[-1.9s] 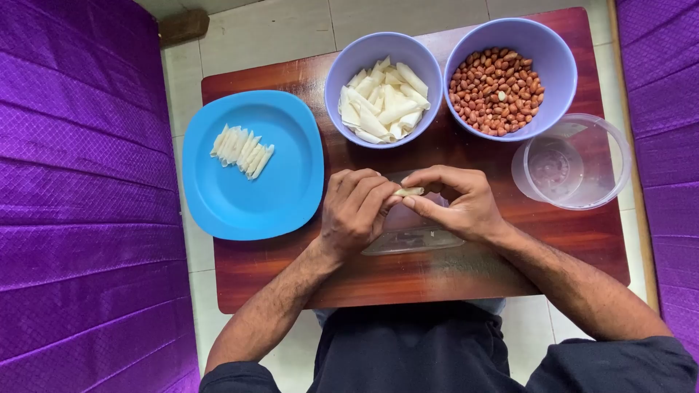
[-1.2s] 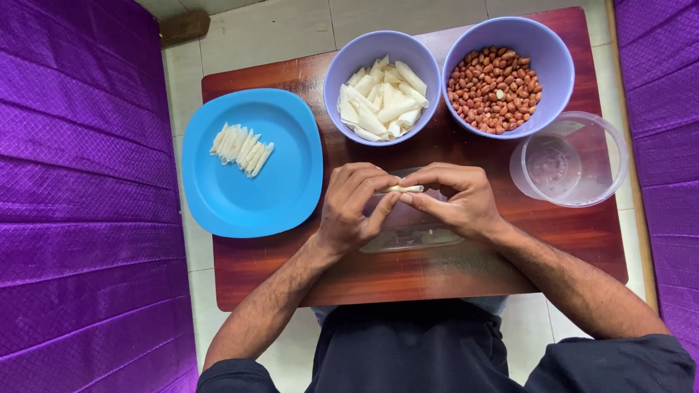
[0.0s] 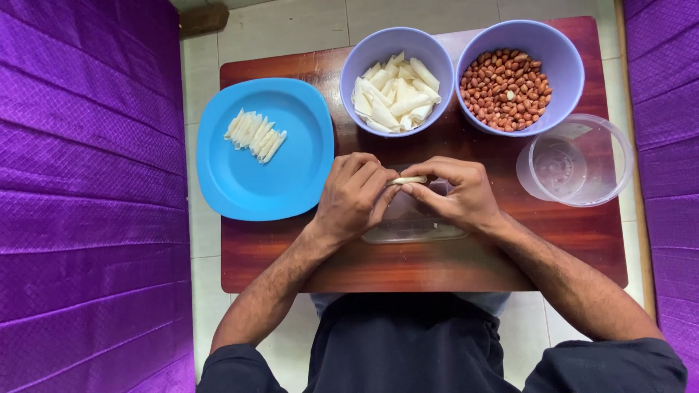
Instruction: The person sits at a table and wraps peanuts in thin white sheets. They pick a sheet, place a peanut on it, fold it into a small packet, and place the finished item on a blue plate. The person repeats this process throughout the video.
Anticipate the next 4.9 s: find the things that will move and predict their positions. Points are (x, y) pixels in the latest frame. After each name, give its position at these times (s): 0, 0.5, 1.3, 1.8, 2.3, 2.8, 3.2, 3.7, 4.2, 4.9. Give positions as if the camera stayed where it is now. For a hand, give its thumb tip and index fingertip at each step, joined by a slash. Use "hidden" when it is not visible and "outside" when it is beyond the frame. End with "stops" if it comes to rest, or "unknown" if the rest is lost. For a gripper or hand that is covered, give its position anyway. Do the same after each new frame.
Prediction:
rolled white sheet packet: (408, 180) (306, 195) (282, 165) (274, 155) hidden hidden hidden hidden hidden hidden
thin white sheet: hidden hidden hidden hidden hidden hidden hidden (414, 67) (395, 75) (395, 74)
left hand: (399, 181)/(395, 177) (314, 200)/(303, 195) (282, 169)/(277, 167) (276, 163)/(270, 163) (285, 152)/(278, 151) (277, 149)/(272, 150) (309, 119)/(299, 122) (372, 126)/(396, 110) (391, 75)/(398, 66) (388, 70)/(391, 48)
right hand: (406, 186)/(403, 177) (324, 192)/(322, 186) (295, 158)/(299, 158) (288, 142)/(294, 146) (295, 137)/(305, 143) (414, 84)/(399, 69) (415, 95)/(425, 103) (430, 50)/(407, 44) (399, 100)/(392, 58) (407, 82)/(389, 53)

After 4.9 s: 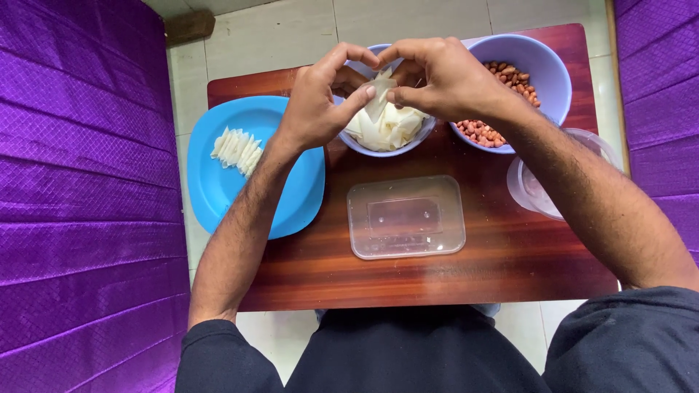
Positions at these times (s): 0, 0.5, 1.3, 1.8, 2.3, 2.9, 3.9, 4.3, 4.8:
thin white sheet: (379, 93) (385, 99) (410, 145) (424, 213) (422, 222) (416, 216) (421, 216) stops
left hand: (372, 89)/(374, 68) (376, 92)/(369, 73) (399, 129)/(389, 108) (413, 213)/(415, 179) (408, 222)/(414, 203) (404, 212)/(411, 214) (416, 228)/(413, 224) (418, 228)/(415, 225) (411, 221)/(415, 225)
right hand: (392, 99)/(372, 71) (393, 109)/(378, 82) (411, 151)/(400, 122) (420, 204)/(415, 202) (422, 221)/(426, 219) (414, 220)/(426, 221) (505, 99)/(509, 107) (527, 75)/(520, 73) (520, 119)/(507, 115)

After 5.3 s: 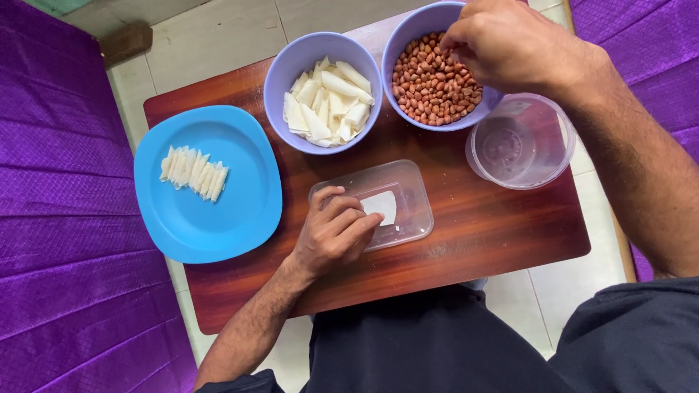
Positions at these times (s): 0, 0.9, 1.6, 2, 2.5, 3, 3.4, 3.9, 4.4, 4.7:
thin white sheet: (380, 209) (380, 209) (380, 209) (366, 196) (362, 187) stops
peanut: hidden hidden (398, 101) (369, 188) hidden hidden hidden hidden hidden hidden
left hand: (373, 213)/(376, 219) (380, 228)/(375, 225) (376, 221)/(375, 209) (366, 213)/(361, 209) (362, 208)/(359, 208) stops
right hand: (461, 53)/(444, 51) (430, 104)/(435, 111) (404, 99)/(396, 97) (370, 187)/(367, 185) (371, 203)/(369, 203) (374, 206)/(374, 202) stops

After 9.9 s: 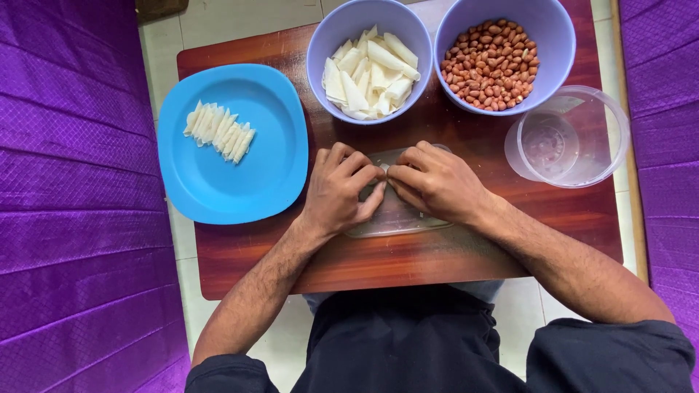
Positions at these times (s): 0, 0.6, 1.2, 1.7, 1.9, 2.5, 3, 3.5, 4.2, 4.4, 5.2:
thin white sheet: (386, 171) (386, 173) (385, 174) (391, 179) (388, 179) (400, 178) (395, 176) (390, 188) (388, 182) (389, 178) (391, 176)
left hand: (383, 180)/(382, 178) (384, 179)/(381, 178) (385, 179)/(380, 177) (391, 181)/(387, 175) (392, 183)/(390, 179) (391, 185)/(395, 192) (388, 179)/(381, 165) (390, 189)/(382, 165) (393, 188)/(384, 164) (391, 186)/(380, 161) (391, 178)/(386, 170)
right hand: (395, 176)/(396, 177) (393, 178)/(393, 176) (393, 177)/(394, 175) (395, 177)/(401, 176) (397, 173)/(399, 178) (395, 187)/(389, 175) (392, 182)/(389, 169) (392, 193)/(391, 188) (396, 180)/(395, 180) stops

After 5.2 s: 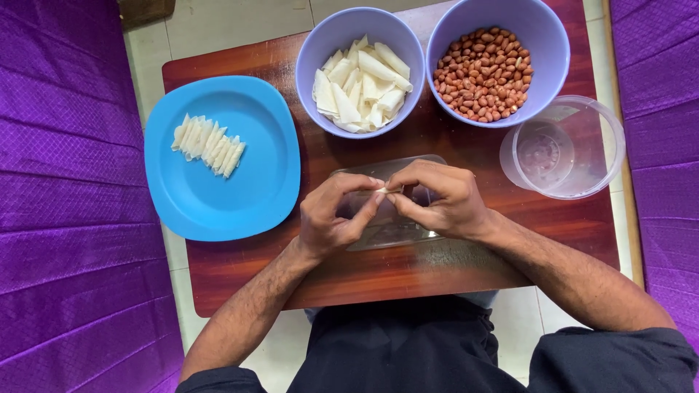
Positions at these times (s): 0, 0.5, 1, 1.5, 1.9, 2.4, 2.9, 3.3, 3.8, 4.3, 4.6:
left hand: (384, 192)/(378, 185) (377, 194)/(362, 193) (381, 192)/(372, 199) (385, 195)/(376, 195) (384, 193)/(368, 184) (383, 194)/(366, 184) (381, 193)/(365, 184) (381, 193)/(369, 177) (383, 195)/(376, 172) (382, 194)/(380, 180) (384, 197)/(381, 181)

